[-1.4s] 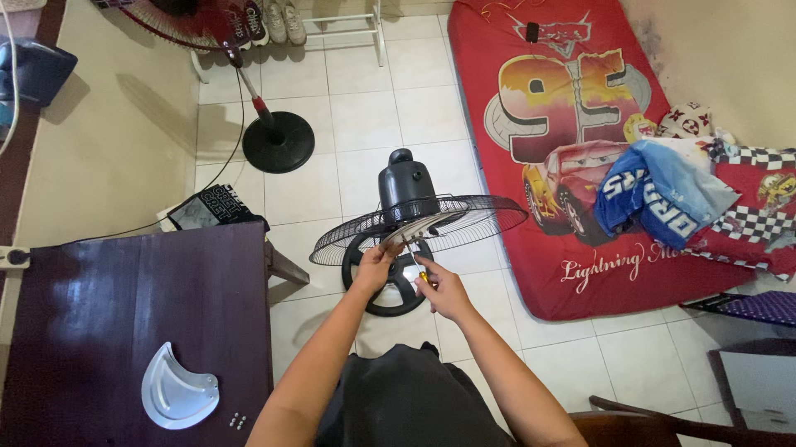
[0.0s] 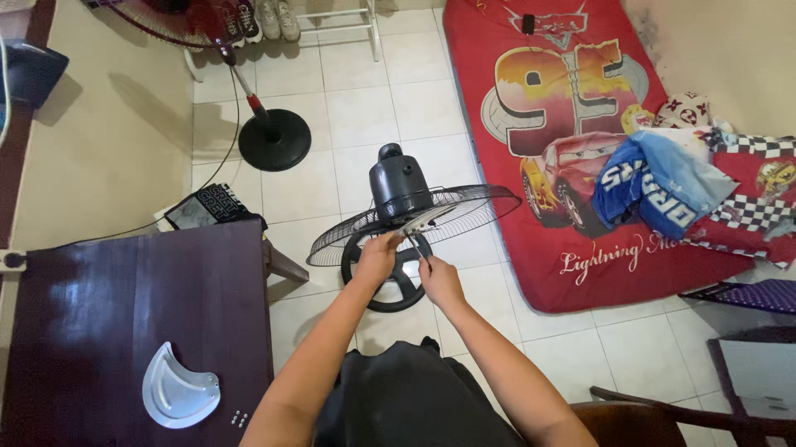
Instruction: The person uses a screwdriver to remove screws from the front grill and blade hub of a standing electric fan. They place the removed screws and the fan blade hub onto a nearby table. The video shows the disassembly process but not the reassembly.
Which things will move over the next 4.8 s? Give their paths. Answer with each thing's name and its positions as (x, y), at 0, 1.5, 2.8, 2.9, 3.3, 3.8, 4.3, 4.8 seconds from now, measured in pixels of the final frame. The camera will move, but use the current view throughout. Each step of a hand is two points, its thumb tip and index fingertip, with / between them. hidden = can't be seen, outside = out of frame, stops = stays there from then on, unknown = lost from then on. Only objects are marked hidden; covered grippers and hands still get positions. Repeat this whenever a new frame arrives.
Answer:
yellow-handled screwdriver: (423, 261) (416, 281) (420, 267) (423, 274) (419, 280) stops
curved metal fan blade: (417, 222) (406, 223) (406, 224) (406, 223) (406, 223) (406, 227) (402, 227) (399, 226)
left hand: (398, 241)/(402, 235) (389, 242)/(392, 240) (389, 244)/(391, 241) (389, 243)/(391, 241) (390, 242)/(392, 238) (390, 246)/(390, 249) (387, 245)/(389, 246) (385, 244)/(385, 243)
right hand: (420, 258)/(425, 269) (413, 275)/(408, 278) (421, 261)/(423, 271) (427, 263)/(414, 275) (416, 273)/(413, 272) (407, 274)/(409, 277) (414, 275)/(411, 282) (421, 273)/(407, 283)

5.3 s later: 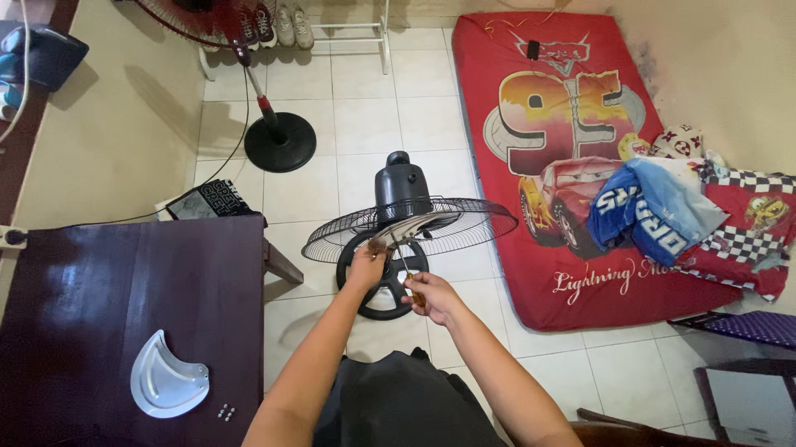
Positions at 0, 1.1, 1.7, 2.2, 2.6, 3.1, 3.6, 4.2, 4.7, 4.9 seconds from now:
yellow-handled screwdriver: (413, 288) (406, 289) (402, 290) (419, 272) (418, 271) (373, 294) (278, 374) (211, 441) (209, 424) (212, 428)
curved metal fan blade: (400, 231) (382, 238) (376, 239) (366, 244) (354, 269) stops
small silver screw: hidden hidden hidden hidden hidden (363, 306) (295, 365) (250, 418) stops
left hand: (384, 249)/(387, 248) (391, 248)/(384, 241) (389, 249)/(384, 245) (382, 254)/(381, 250) (369, 261)/(365, 261) (364, 316)/(345, 303) (278, 395)/(258, 383) (229, 446)/(222, 440) (229, 442)/(226, 430) (226, 446)/(219, 436)
right hand: (408, 281)/(408, 282) (403, 284)/(407, 287) (402, 296)/(404, 295) (408, 281)/(416, 284) (409, 278)/(415, 281) (364, 315)/(362, 306) (277, 394)/(273, 391) outside (215, 435)/(209, 434) (215, 441)/(212, 435)

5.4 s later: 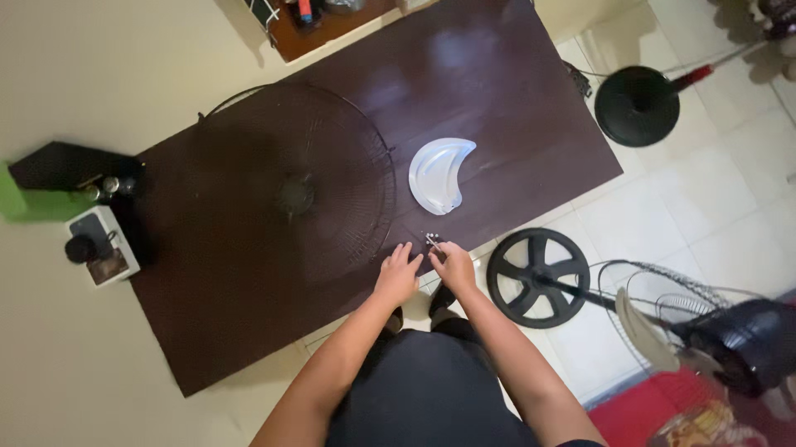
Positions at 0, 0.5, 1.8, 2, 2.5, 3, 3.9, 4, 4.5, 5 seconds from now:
yellow-handled screwdriver: (438, 251) (433, 255) (617, 365) (664, 378) (683, 374) (721, 423) (657, 416) (652, 413) (676, 408) (678, 404)
black standing fan: (739, 346) (739, 346) (739, 346) (739, 346) (747, 367) (768, 374) outside stops
curved metal fan blade: (643, 332) (643, 332) (643, 332) (646, 340) (654, 361) (619, 307) (665, 346) stops
small silver screw: (430, 252) hidden (403, 246) (403, 246) (403, 246) (403, 246) hidden hidden hidden hidden
left hand: (415, 279)/(420, 254) (406, 281)/(419, 263) (550, 364)/(554, 358) (588, 383)/(591, 376) (598, 384)/(596, 378) (628, 356)/(627, 341) (652, 349)/(655, 347) (658, 353)/(654, 352) (666, 354)/(669, 355) (670, 355)/(672, 355)
right hand: (431, 256)/(434, 251) (428, 257)/(431, 254) (611, 357)/(608, 362) (667, 378)/(670, 377) (681, 379)/(685, 379) (721, 409)/(727, 412) (642, 411)/(642, 404) (641, 411)/(644, 399) (674, 404)/(678, 393) (673, 400)/(678, 391)

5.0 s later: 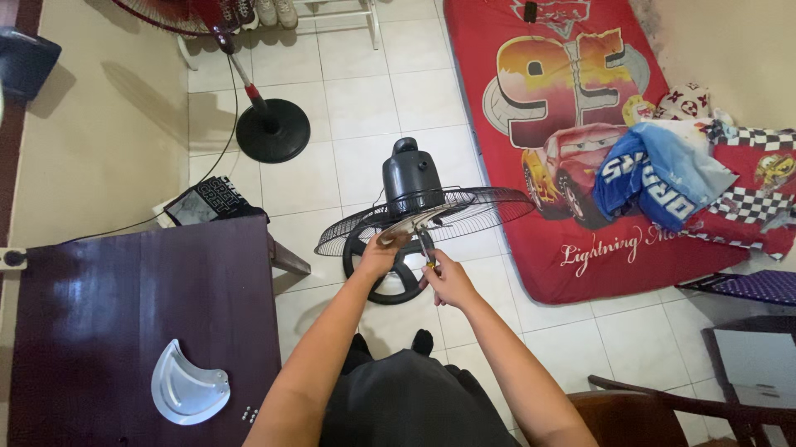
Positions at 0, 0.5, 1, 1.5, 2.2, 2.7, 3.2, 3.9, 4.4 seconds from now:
yellow-handled screwdriver: (430, 262) (433, 261) (433, 256) (432, 256) (425, 269) (434, 273) (426, 282) stops
curved metal fan blade: (404, 227) (410, 225) (419, 222) (414, 224) (413, 223) (411, 224) (409, 227) (404, 228) (401, 230)
right hand: (424, 268)/(423, 255) (435, 255)/(425, 270) (435, 250)/(439, 271) (433, 254)/(440, 271) (420, 273)/(422, 272) (438, 267)/(429, 277) (427, 270)/(422, 277) (427, 270)/(412, 279) (423, 270)/(419, 278)

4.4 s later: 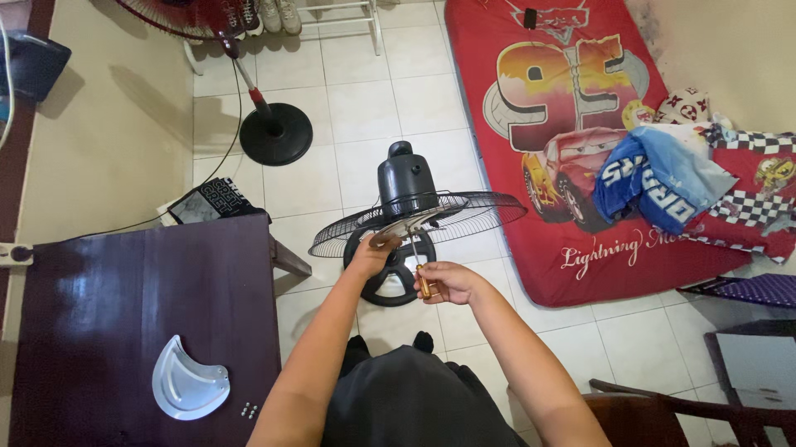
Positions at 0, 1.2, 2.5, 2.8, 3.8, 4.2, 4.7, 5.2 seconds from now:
yellow-handled screwdriver: (422, 279) (421, 282) (418, 280) (416, 279) (411, 274) (381, 289) (323, 337) (266, 407)
curved metal fan blade: (400, 230) (395, 229) (384, 230) (383, 230) (374, 284) stops
small silver screw: hidden hidden hidden hidden hidden (364, 300) (304, 365) (259, 436)
left hand: (399, 241)/(398, 245) (396, 241)/(398, 244) (400, 238)/(392, 228) (403, 237)/(391, 229) (395, 266)/(391, 259) (364, 313)/(353, 296) (311, 363)/(294, 355) (272, 425)/(268, 423)
right hand: (422, 270)/(417, 277) (416, 273)/(416, 274) (407, 268)/(416, 273) (406, 269)/(418, 274) (405, 279)/(425, 279) (367, 301)/(372, 301) (316, 356)/(308, 355) (269, 427)/(266, 422)

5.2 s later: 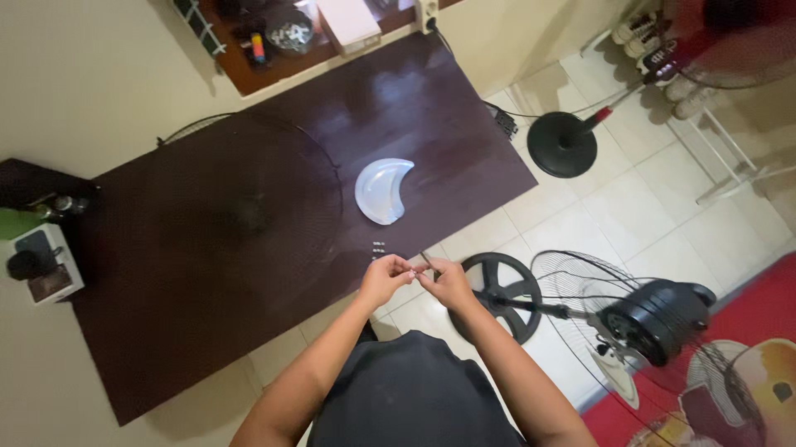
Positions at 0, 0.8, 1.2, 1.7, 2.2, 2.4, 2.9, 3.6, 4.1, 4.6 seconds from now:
yellow-handled screwdriver: (432, 266) (357, 242) (353, 245) (352, 244) (354, 243) (359, 243) (428, 256) (557, 307) (582, 321) (602, 355)
black standing fan: (653, 322) (653, 322) (653, 322) (653, 322) (653, 322) (653, 322) (653, 322) (606, 309) (605, 303) (598, 301)
curved metal fan blade: (617, 376) (617, 376) (617, 376) (617, 376) (617, 376) (617, 376) (617, 376) (543, 318) (497, 282) (479, 284)
small silver screw: (414, 271) (350, 241) (346, 244) (348, 242) (349, 241) (353, 241) (358, 242) (358, 242) (358, 242) hidden
left hand: (412, 274)/(410, 269) (331, 260)/(334, 248) (325, 268)/(330, 249) (326, 271)/(333, 248) (332, 273)/(335, 247) (334, 271)/(338, 245) (404, 266)/(409, 255) (521, 341)/(524, 335) (513, 330)/(514, 327) (521, 315)/(518, 304)
right hand: (418, 275)/(418, 270) (352, 247)/(353, 242) (348, 246)/(351, 242) (349, 245)/(352, 243) (351, 245)/(354, 241) (353, 245)/(358, 240) (420, 252)/(423, 252) (553, 313)/(565, 315) (575, 319)/(593, 321) (601, 346)/(612, 348)

